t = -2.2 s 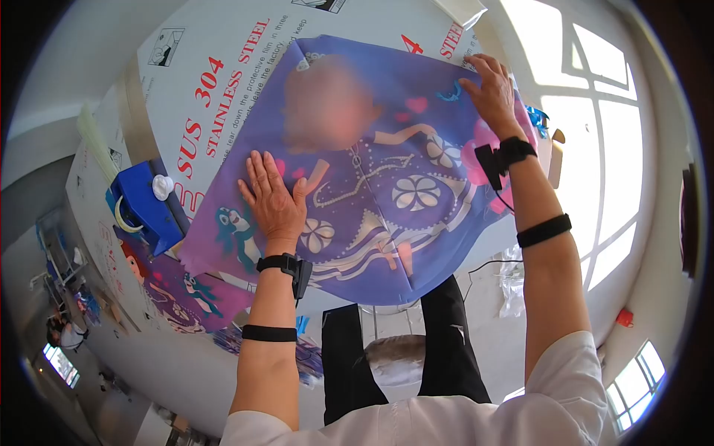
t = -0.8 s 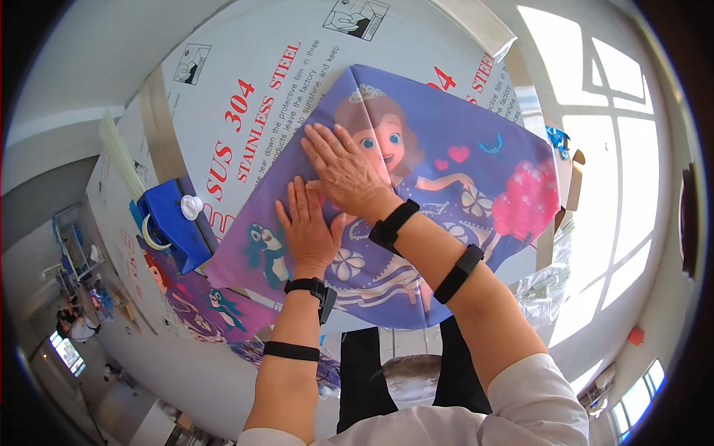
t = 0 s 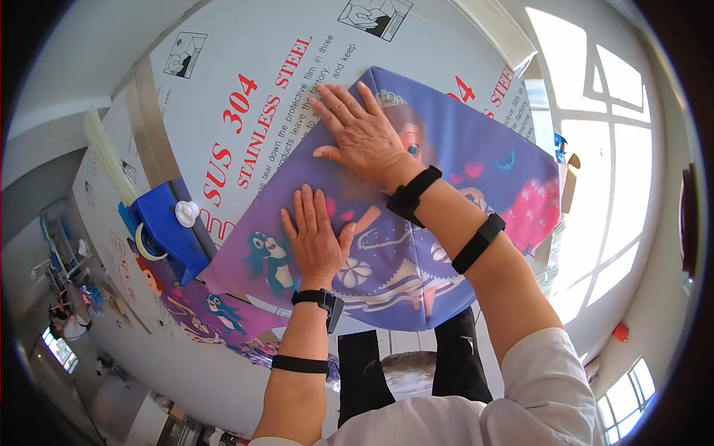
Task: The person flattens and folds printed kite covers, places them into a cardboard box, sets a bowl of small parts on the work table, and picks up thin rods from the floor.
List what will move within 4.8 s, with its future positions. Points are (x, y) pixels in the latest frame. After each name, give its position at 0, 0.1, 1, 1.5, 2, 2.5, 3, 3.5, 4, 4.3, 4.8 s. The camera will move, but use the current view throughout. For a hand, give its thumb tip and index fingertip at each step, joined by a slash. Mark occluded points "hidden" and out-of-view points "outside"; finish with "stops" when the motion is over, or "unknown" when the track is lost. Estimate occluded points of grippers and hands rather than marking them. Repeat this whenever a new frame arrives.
left hand: (350, 222)/(317, 191) (350, 221)/(317, 190) (353, 220)/(320, 191) (351, 218)/(325, 193) (438, 294)/(431, 270) (398, 296)/(388, 275) (399, 295)/(390, 276) (399, 294)/(388, 275) (324, 309)/(314, 306) (224, 273)/(204, 260) (234, 281)/(230, 293)
right hand: (315, 160)/(314, 106) (320, 136)/(324, 85) (443, 244)/(471, 215) (449, 288)/(470, 262) (451, 286)/(469, 263) (407, 312)/(410, 291) (420, 324)/(422, 308) (461, 318)/(458, 325) unknown

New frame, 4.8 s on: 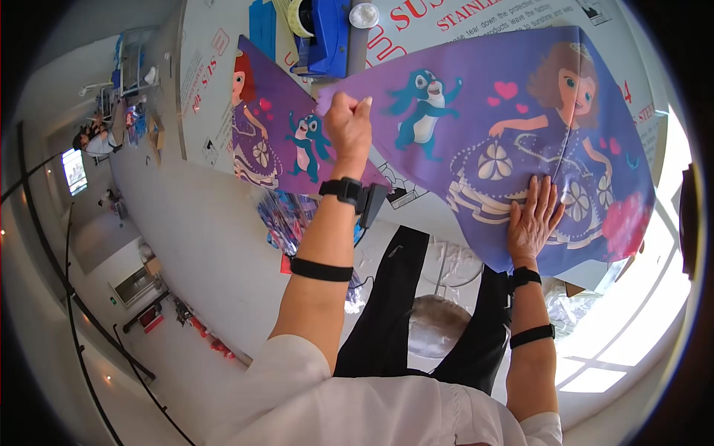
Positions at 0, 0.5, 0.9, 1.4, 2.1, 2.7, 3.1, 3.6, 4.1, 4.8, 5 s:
purple princess kite cover: (281, 132) (281, 132) (286, 138) (274, 133) (417, 231) (444, 222) (452, 217) (550, 203) (585, 174) (548, 163) (547, 167)
left hand: (370, 101)/(357, 110) (368, 171)/(355, 166) (358, 164)/(351, 163) (235, 189)/(245, 190) (540, 257)/(540, 251) (548, 252)/(542, 240) (545, 254)/(541, 249) (355, 122)/(349, 128) (596, 254)/(599, 217) (383, 96)/(378, 100) (381, 87)/(376, 95)

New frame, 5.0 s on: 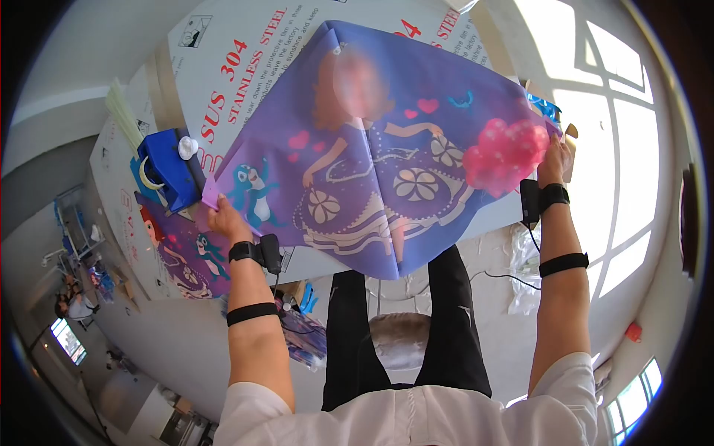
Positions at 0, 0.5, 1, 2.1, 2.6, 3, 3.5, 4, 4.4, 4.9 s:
left hand: (221, 193)/(224, 199) (214, 193)/(209, 201) (322, 141)/(291, 121) (313, 151)/(281, 134) (309, 154)/(278, 136) unknown
right hand: (553, 131)/(545, 138) (548, 129)/(543, 135) (553, 127)/(546, 136) (399, 190)/(420, 155) (318, 122)/(314, 84) (324, 91)/(316, 52) (314, 15)/outside (319, 27)/outside (348, 180)/(350, 141) (433, 161)/(444, 131)

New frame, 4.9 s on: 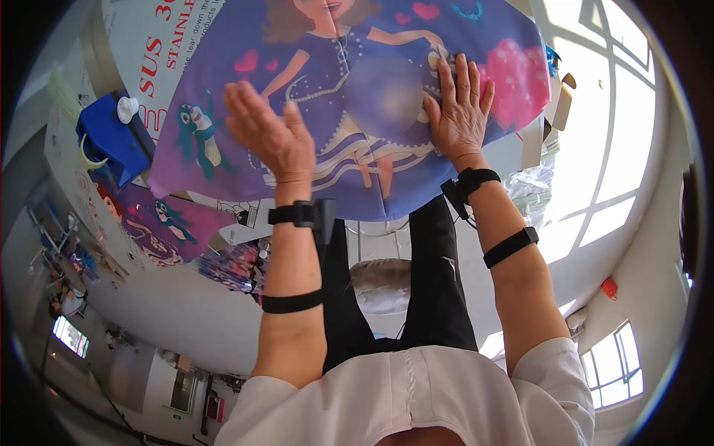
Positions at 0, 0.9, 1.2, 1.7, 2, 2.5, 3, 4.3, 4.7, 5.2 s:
purple princess kite cover: (156, 225) (156, 225) (156, 225) (156, 225) (156, 225) (156, 225) (156, 225) (158, 225) (133, 251) (238, 190)
left hand: (297, 99)/(249, 81) (338, 171)/(316, 143) (339, 171)/(316, 143) (341, 171)/(317, 144) (341, 173)/(316, 143) (325, 182)/(304, 153) (139, 123)/(119, 115) (164, 271)/(162, 266) (177, 292)/(181, 288) (359, 188)/(360, 190)
right hand: (426, 94)/(441, 59) (363, 180)/(358, 148) (459, 196)/(482, 186) (385, 201)/(389, 194) (416, 221)/(416, 233) (316, 132)/(314, 98) unknown

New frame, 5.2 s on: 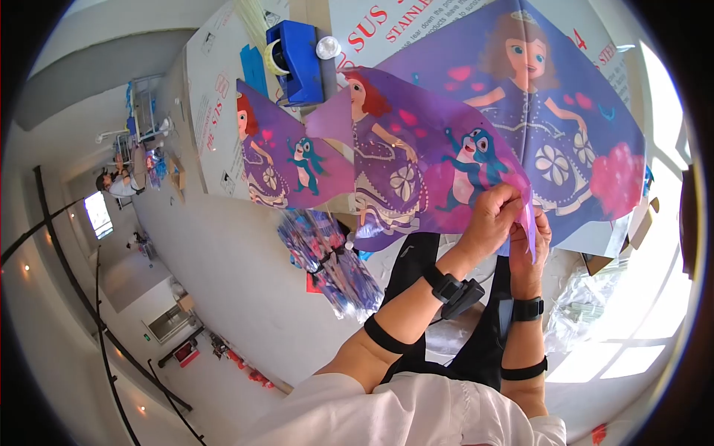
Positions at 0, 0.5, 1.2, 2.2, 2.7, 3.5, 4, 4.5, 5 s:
purple princess kite cover: (413, 162) (497, 148) (512, 131) (519, 138) stops
left hand: (522, 199)/(520, 202) (406, 112)/(412, 122) (325, 112)/(328, 119) (477, 102)/(459, 70) (471, 102)/(457, 71) unknown
right hand: (530, 217)/(524, 209) (608, 173)/(600, 176) (650, 190)/(645, 198) (629, 163)/(641, 158) (569, 172)/(596, 159) (512, 2)/outside (489, 8)/outside (524, 154)/(538, 124) (562, 167)/(578, 144)

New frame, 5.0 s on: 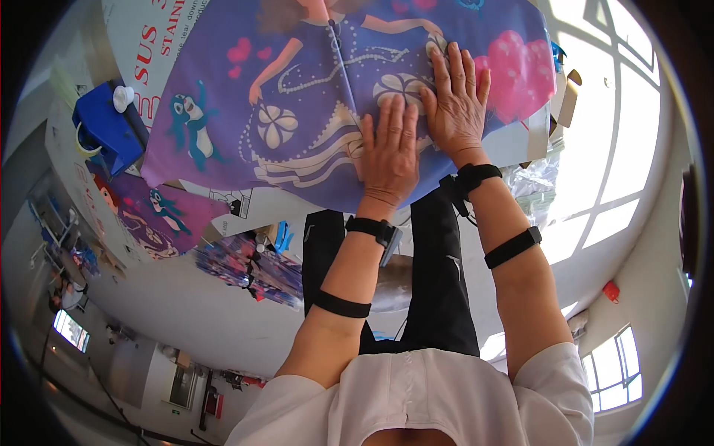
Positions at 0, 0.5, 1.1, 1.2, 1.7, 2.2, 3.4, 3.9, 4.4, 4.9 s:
purple princess kite cover: (151, 217) (151, 217) (151, 217) (151, 217) (151, 217) (151, 217) (151, 217) (146, 211) (135, 222) (206, 222)
left hand: (414, 138)/(393, 99) (325, 159)/(299, 131) (323, 159)/(300, 131) unknown
right hand: (423, 85)/(435, 49) (379, 122)/(377, 84) (442, 198)/(466, 182) (381, 209)/(385, 190) (404, 201)/(404, 207) (311, 127)/(311, 93) (313, 123)/(312, 86) (313, 123)/(312, 86) (314, 125)/(311, 87) (321, 204)/(318, 183)

